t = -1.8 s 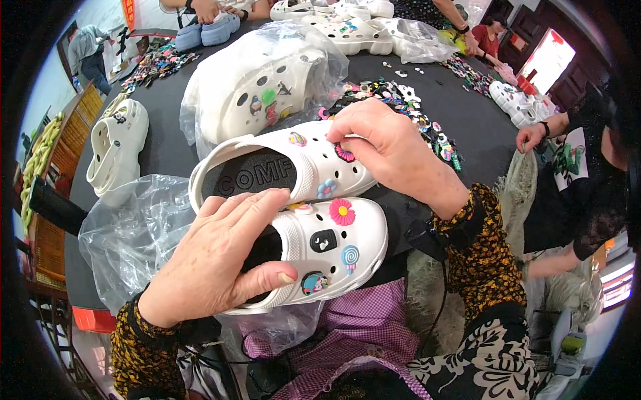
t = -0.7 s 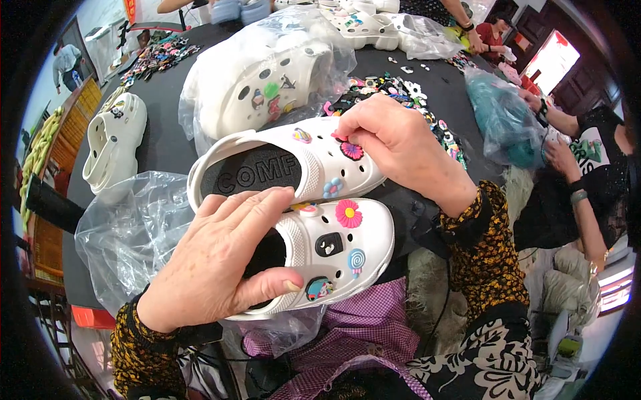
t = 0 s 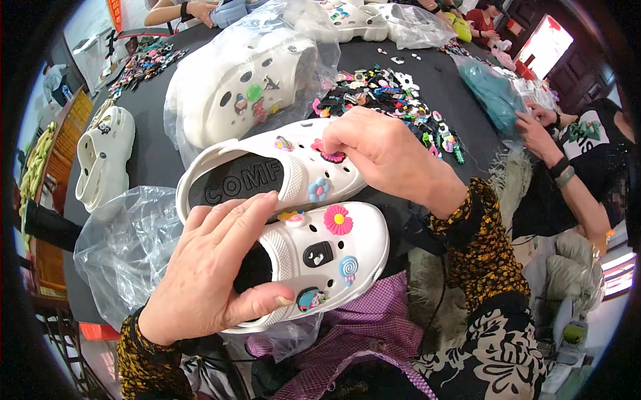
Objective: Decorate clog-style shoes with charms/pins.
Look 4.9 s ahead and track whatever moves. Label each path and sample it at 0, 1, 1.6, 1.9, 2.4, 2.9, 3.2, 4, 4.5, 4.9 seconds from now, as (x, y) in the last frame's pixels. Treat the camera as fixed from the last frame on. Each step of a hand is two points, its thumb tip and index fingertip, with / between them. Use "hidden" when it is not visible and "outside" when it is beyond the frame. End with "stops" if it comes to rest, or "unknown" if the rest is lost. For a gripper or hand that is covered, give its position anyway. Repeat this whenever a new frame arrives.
white clog with blue flower charm: (278, 170) (283, 171) (295, 169) (300, 166) (308, 162) stops
left hand: (298, 304)/(267, 197) (298, 299)/(269, 191) (288, 290)/(258, 192) unknown
right hand: (345, 144)/(336, 148) (336, 155)/(327, 153) (321, 136)/(317, 129) (360, 90)/(356, 84) (423, 118)/(419, 112) (408, 158)/(406, 151) (424, 138)/(420, 127) (422, 135)/(411, 123) (414, 133)/(404, 118) (414, 149)/(407, 133)

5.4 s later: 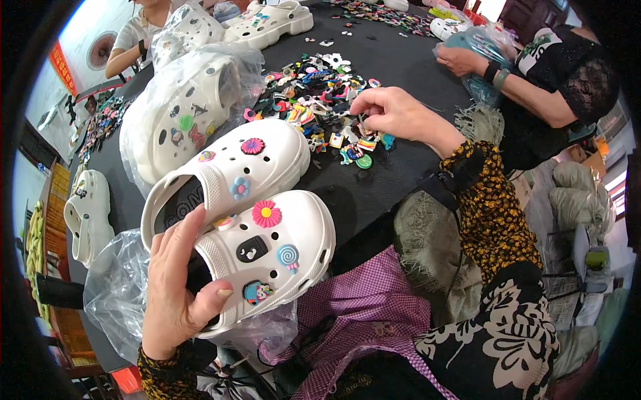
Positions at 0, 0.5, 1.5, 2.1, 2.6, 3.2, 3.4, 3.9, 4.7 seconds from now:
white clog with blue flower charm: (226, 171) (226, 171) hidden (226, 171) (220, 176) (222, 172) (220, 175) (219, 180) (207, 188)
black and white letter charm: hidden hidden hidden (343, 125) (319, 100) (323, 107) (318, 115) (266, 124) (254, 139)
right hand: (366, 124)/(355, 114) (361, 121)/(356, 112) (359, 133)/(348, 128) (347, 122)/(336, 114) (327, 100)/(304, 97) (329, 105)/(325, 116) (324, 107)/(326, 119) (270, 128)/(264, 122) (260, 152)/(244, 132)

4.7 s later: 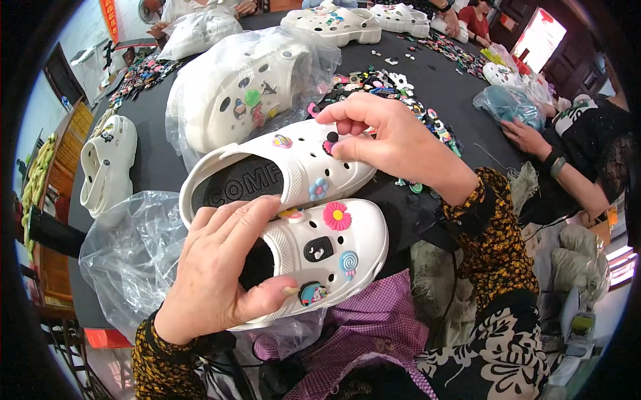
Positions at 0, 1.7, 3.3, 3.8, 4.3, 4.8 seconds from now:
black and white letter charm: (333, 136) (315, 130) (318, 135) (313, 138) (308, 143) (304, 145)
left hand: (299, 289)/(271, 203) (295, 289)/(270, 200) (294, 290)/(270, 200) (295, 288)/(269, 197) (296, 287)/(269, 193) (293, 284)/(266, 191)
right hand: (336, 150)/(324, 126) (331, 131)/(326, 126) (331, 129)/(323, 124) (344, 143)/(332, 142) (333, 145)/(325, 145) (325, 147)/(319, 147)

